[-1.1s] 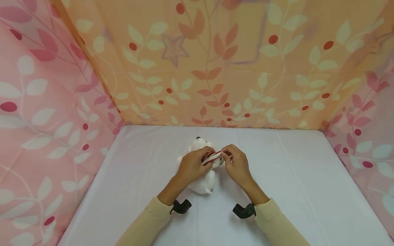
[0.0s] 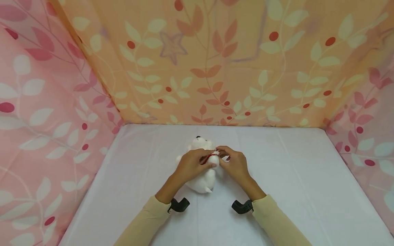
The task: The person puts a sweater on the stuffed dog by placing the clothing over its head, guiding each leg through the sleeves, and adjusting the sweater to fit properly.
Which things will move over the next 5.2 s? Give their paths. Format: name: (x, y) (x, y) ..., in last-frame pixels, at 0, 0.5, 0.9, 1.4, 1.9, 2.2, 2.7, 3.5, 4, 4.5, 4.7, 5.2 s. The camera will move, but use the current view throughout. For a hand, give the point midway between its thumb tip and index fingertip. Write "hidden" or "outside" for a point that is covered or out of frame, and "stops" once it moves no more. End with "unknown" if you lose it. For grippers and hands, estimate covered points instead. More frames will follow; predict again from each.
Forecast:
left hand: (214, 160) (212, 157) (210, 155) (209, 154) (202, 156) (199, 159) (202, 166) (204, 168) (205, 166) (202, 165) (202, 164) (205, 165)
right hand: (217, 153) (214, 153) (207, 160) (214, 150) (219, 150) (219, 151) (214, 153) (220, 159) (217, 160) stops

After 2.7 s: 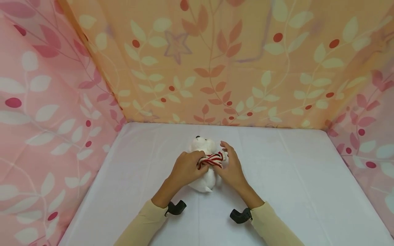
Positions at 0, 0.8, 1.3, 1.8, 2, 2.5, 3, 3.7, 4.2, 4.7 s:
left hand: (204, 165) (206, 167) (207, 165) (204, 164) (204, 163) (207, 164) (212, 162) (196, 157) (197, 157) (205, 163)
right hand: (216, 153) (222, 158) (219, 160) (219, 163) (218, 161) (218, 161) (217, 160) (220, 159) stops

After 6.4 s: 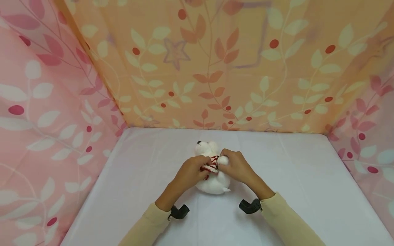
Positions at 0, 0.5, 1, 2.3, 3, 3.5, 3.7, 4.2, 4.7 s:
white stuffed dog: (212, 172) (213, 170) (214, 171) (219, 170) (218, 172) (220, 172) stops
red and white striped sweater: (211, 164) (212, 162) (213, 162) (219, 162) (218, 162) (220, 164) (220, 164) (223, 165) (224, 165)
left hand: (209, 171) (197, 161) (198, 163) (205, 158) (204, 160) (204, 169) (203, 177) (212, 184) (210, 177)
right hand: (220, 165) (223, 162) (225, 164) (229, 159) (228, 160) (238, 172) (236, 180) (232, 185) (235, 186)

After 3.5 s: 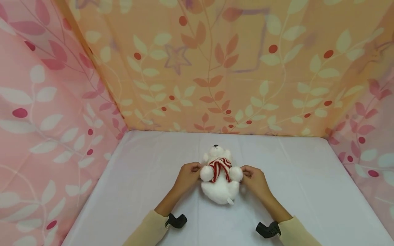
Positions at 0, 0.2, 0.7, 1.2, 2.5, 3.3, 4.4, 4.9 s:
white stuffed dog: (220, 175) (220, 175) (221, 176) (222, 177) (225, 178) (227, 180) (224, 179) (224, 161)
red and white striped sweater: (220, 167) (220, 167) (223, 168) (224, 167) (229, 172) (229, 174) (226, 172) (223, 171)
left hand: (204, 172) (203, 180) (212, 187) (210, 180) (206, 179) (216, 170) (209, 178) (216, 157)
right hand: (238, 175) (236, 183) (232, 188) (235, 189) (242, 195) (235, 168) (235, 175) (230, 163)

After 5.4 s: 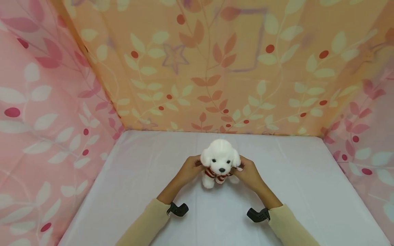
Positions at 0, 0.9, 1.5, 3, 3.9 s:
white stuffed dog: (220, 164) (219, 172) (216, 173) stops
red and white striped sweater: (219, 176) (203, 165) (201, 164) (229, 164) (227, 163)
left hand: (209, 163) (206, 170) (205, 167) (199, 171) (205, 183)
right hand: (229, 164) (226, 158) (217, 165) (230, 172) (225, 183)

